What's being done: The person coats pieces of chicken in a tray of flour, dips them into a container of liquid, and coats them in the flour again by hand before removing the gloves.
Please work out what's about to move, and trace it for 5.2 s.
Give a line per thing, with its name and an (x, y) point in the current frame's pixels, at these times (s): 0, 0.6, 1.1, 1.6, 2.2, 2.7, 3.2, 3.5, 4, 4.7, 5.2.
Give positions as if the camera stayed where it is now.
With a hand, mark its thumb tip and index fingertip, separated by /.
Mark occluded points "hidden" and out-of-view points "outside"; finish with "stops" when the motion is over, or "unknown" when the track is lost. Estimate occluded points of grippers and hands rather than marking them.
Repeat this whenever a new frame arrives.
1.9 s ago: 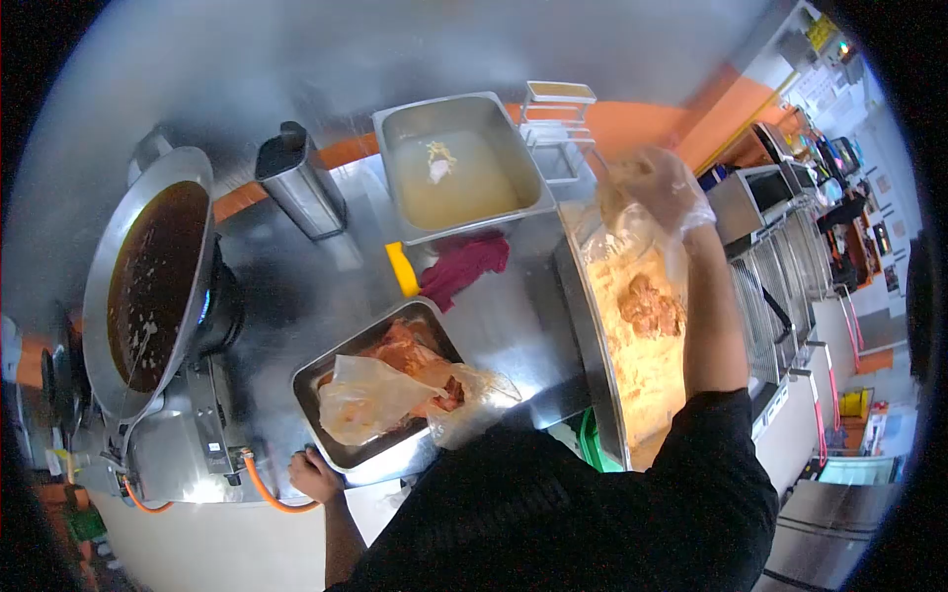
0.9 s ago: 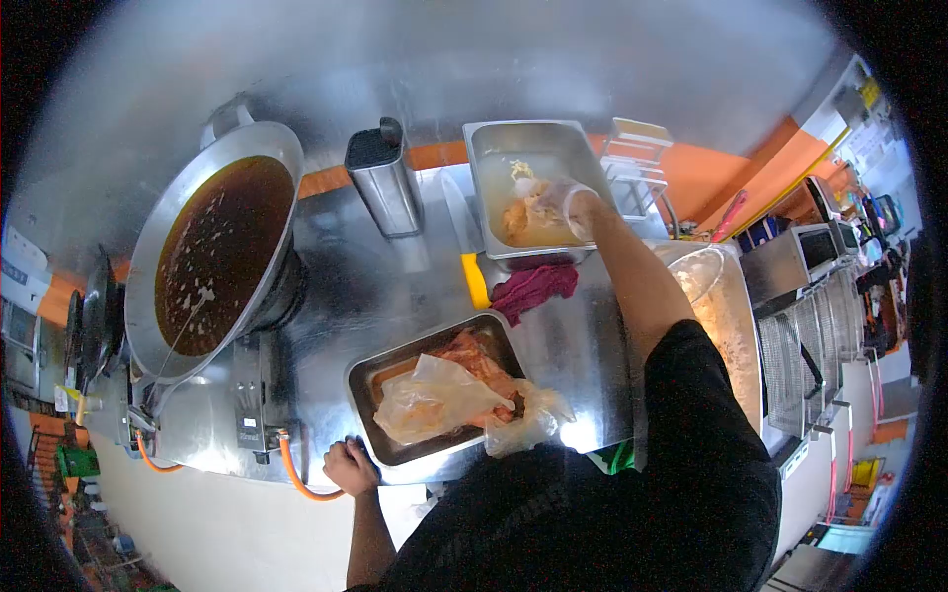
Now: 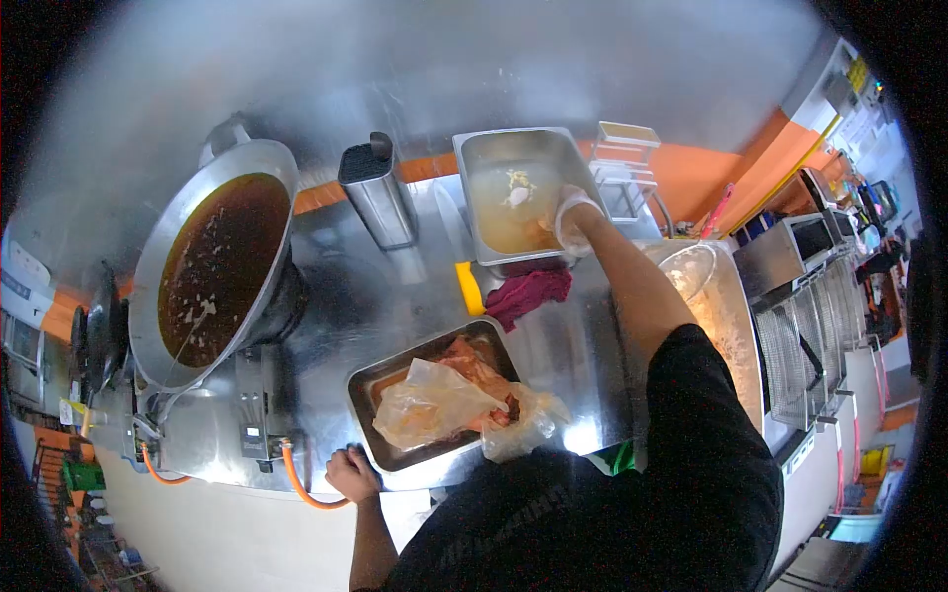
chicken piece with a pale end: (544, 225) (555, 173) (565, 137) (562, 147) (586, 208) (702, 272) (658, 376) (663, 364) (660, 374) (680, 360) (680, 356)
right hand: (547, 218)/(551, 211) (582, 164)/(574, 155) (580, 127)/(576, 119) (560, 152)/(558, 137) (595, 209)/(594, 203) (723, 275)/(722, 263) (659, 393)/(660, 370) (666, 379)/(665, 358) (657, 388)/(667, 373) (672, 377)/(677, 362) (668, 365)/(669, 355)

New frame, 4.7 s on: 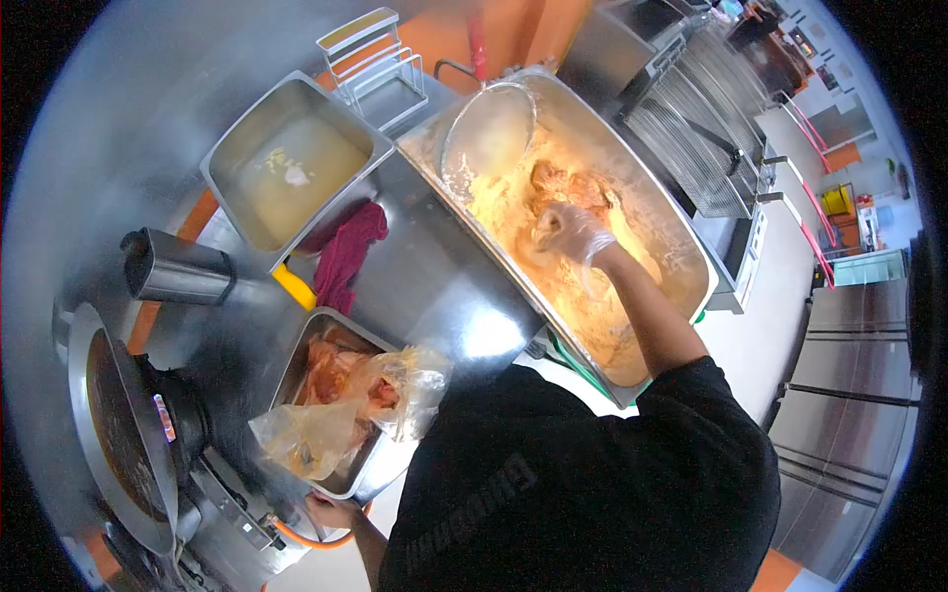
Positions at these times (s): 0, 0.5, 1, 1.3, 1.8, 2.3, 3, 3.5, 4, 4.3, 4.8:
tapered chicken piece: hidden hidden (506, 226) (523, 225) (514, 187) (314, 167) (326, 179) (303, 187) (296, 200) (295, 202) (300, 159)
right hand: (545, 246)/(544, 225) (534, 234)/(530, 221) (512, 247)/(519, 232) (518, 241)/(521, 221) (522, 189)/(516, 168) (329, 178)/(314, 162) (324, 190)/(329, 170) (299, 203)/(299, 184) (294, 215)/(296, 201) (285, 200)/(286, 182) (291, 160)/(288, 137)

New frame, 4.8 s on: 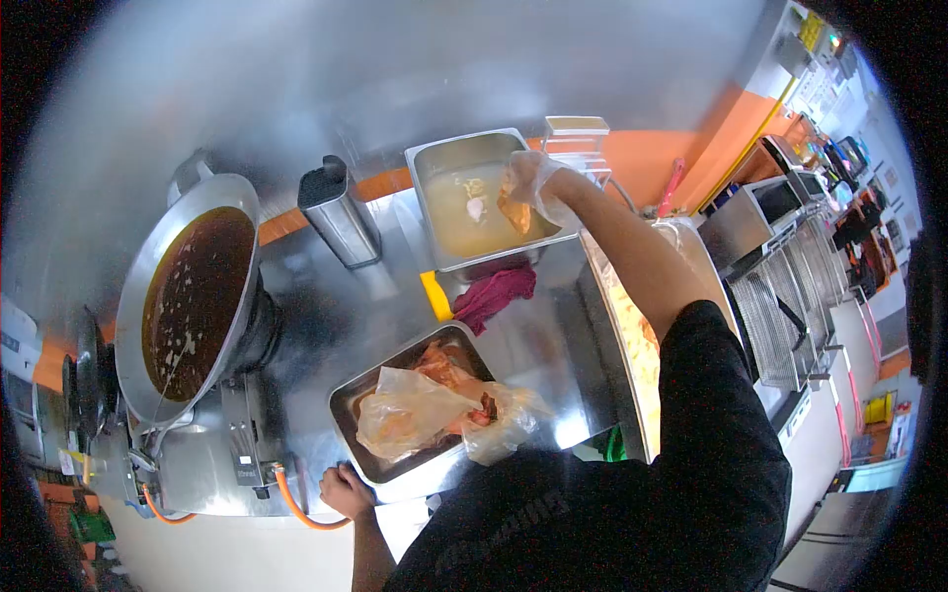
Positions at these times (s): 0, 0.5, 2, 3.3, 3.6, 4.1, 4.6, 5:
tapered chicken piece: (514, 201) (525, 197) (673, 371) (673, 371) (638, 347) hidden hidden hidden
large steel tray of flour: (655, 326) (655, 326) (655, 326) (696, 381) (681, 378) (650, 388) (648, 374) (648, 374)
left hand: (344, 466)/(344, 473) (343, 467)/(344, 476) (343, 468)/(341, 476) (651, 485)/(653, 481) (607, 478)/(610, 473) (560, 464)/(562, 469) (471, 521)/(477, 515) (443, 566)/(439, 564)
right hand: (514, 198)/(515, 180) (519, 194)/(525, 175) (674, 413)/(676, 404) (683, 351)/(683, 324) (629, 373)/(623, 344) (601, 370)/(604, 332) (589, 392)/(599, 363) (619, 354)/(620, 329)

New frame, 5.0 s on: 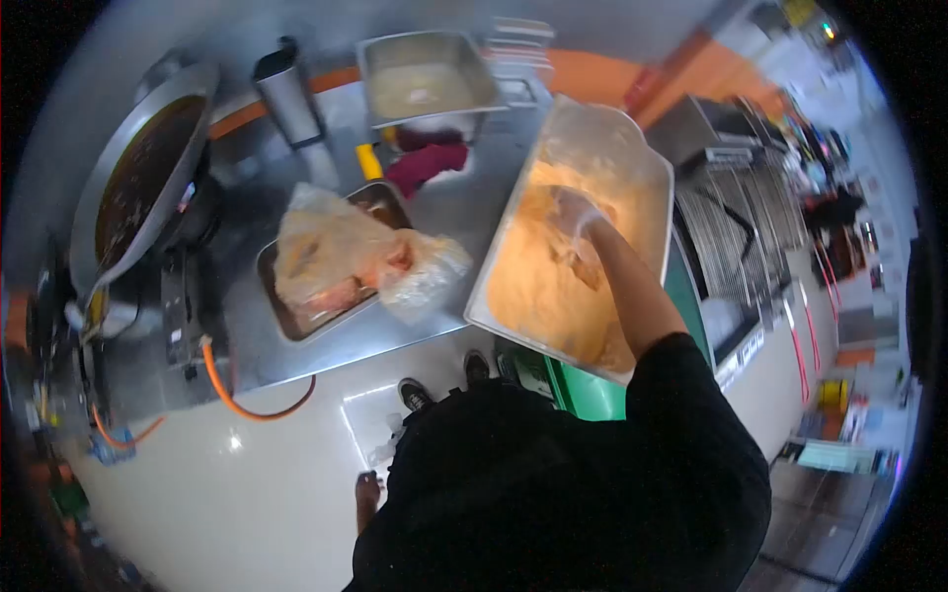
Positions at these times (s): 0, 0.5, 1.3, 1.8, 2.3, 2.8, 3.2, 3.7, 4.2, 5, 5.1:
rounded chicken piece: (606, 209) (606, 209) (606, 209) (606, 209) (606, 209) (606, 209) (606, 209) (606, 209) (606, 209) (571, 206) (584, 195)
right hand: (547, 220)/(550, 200) (552, 216)/(559, 201) (550, 219)/(547, 201) (546, 193)/(546, 174) (510, 302)/(500, 270) (557, 222)/(563, 210) (573, 229)/(569, 209) (520, 302)/(528, 256) (499, 275)/(493, 259) (563, 218)/(567, 202) (571, 204)/(575, 190)

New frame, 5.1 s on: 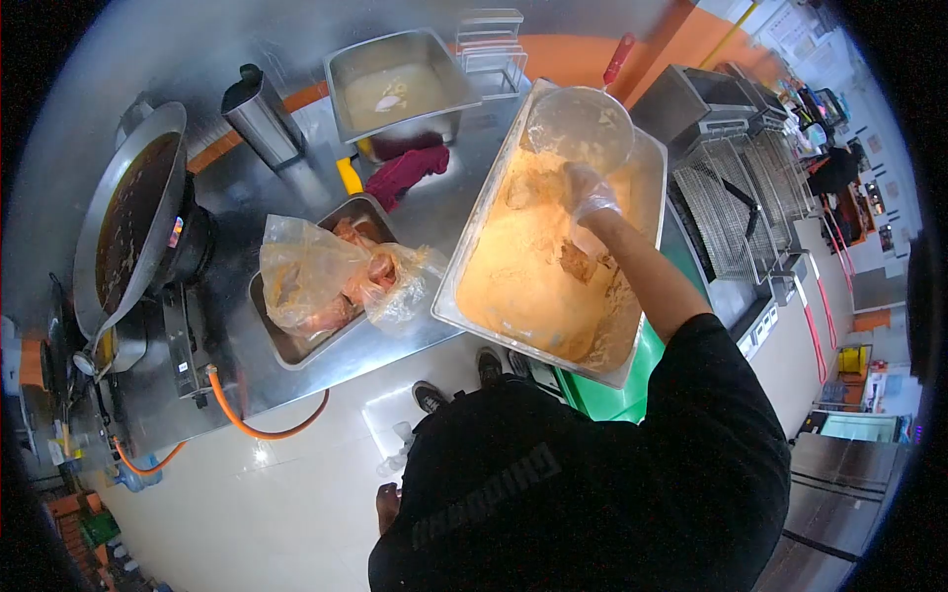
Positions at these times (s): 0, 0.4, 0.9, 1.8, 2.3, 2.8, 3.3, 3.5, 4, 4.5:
tapered chicken piece: (521, 189) (521, 189) (521, 189) (528, 224) (501, 236) (504, 229) (490, 266) (510, 289) stops
rounded chicken piece: (572, 185) (591, 205) (591, 205) (591, 205) (591, 205) (591, 205) (591, 205) (586, 202) (576, 197) (558, 264)
right hand: (559, 196)/(562, 181) (502, 298)/(500, 253) (500, 263)/(504, 248) (540, 244)/(540, 211) (492, 290)/(507, 255) (513, 252)/(499, 228) (497, 282)/(499, 263) (543, 242)/(538, 224) (560, 211)/(565, 198) (608, 181)/(612, 174)

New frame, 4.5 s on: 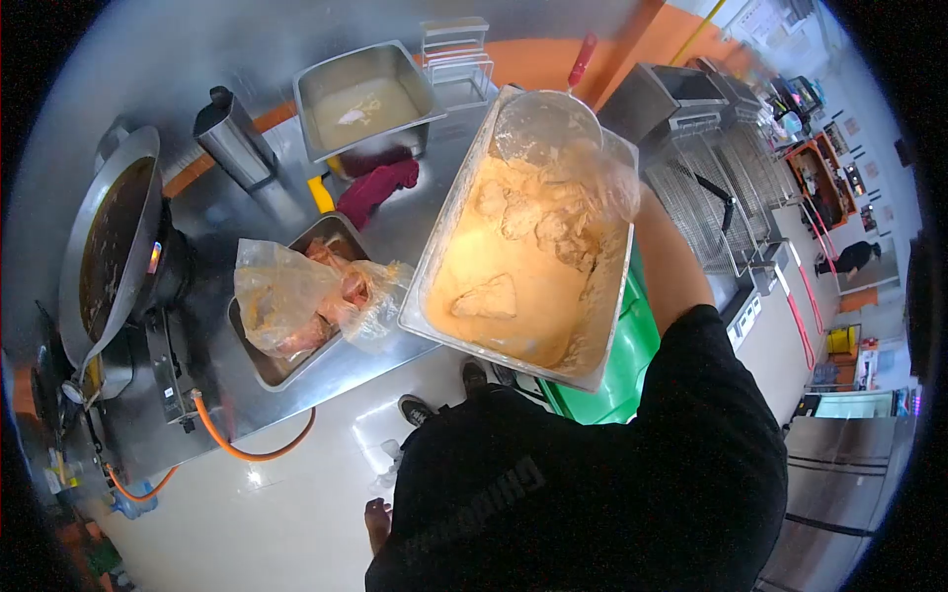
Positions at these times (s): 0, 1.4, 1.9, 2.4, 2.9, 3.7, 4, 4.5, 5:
chicken piece with a pale end: (521, 219) (527, 197) (482, 258) stops
reddish chicken piece: (579, 252) (579, 252) (579, 252) (574, 248) (570, 245) (565, 257) (555, 231) (515, 222) hidden
right hand: (577, 185)/(582, 177) (519, 200)/(517, 197) (518, 206)/(519, 187) (512, 247)/(514, 240) (571, 255)/(571, 249) (555, 274)/(550, 261) (539, 256)/(538, 247) (511, 236)/(520, 223) (509, 196)/(506, 183)

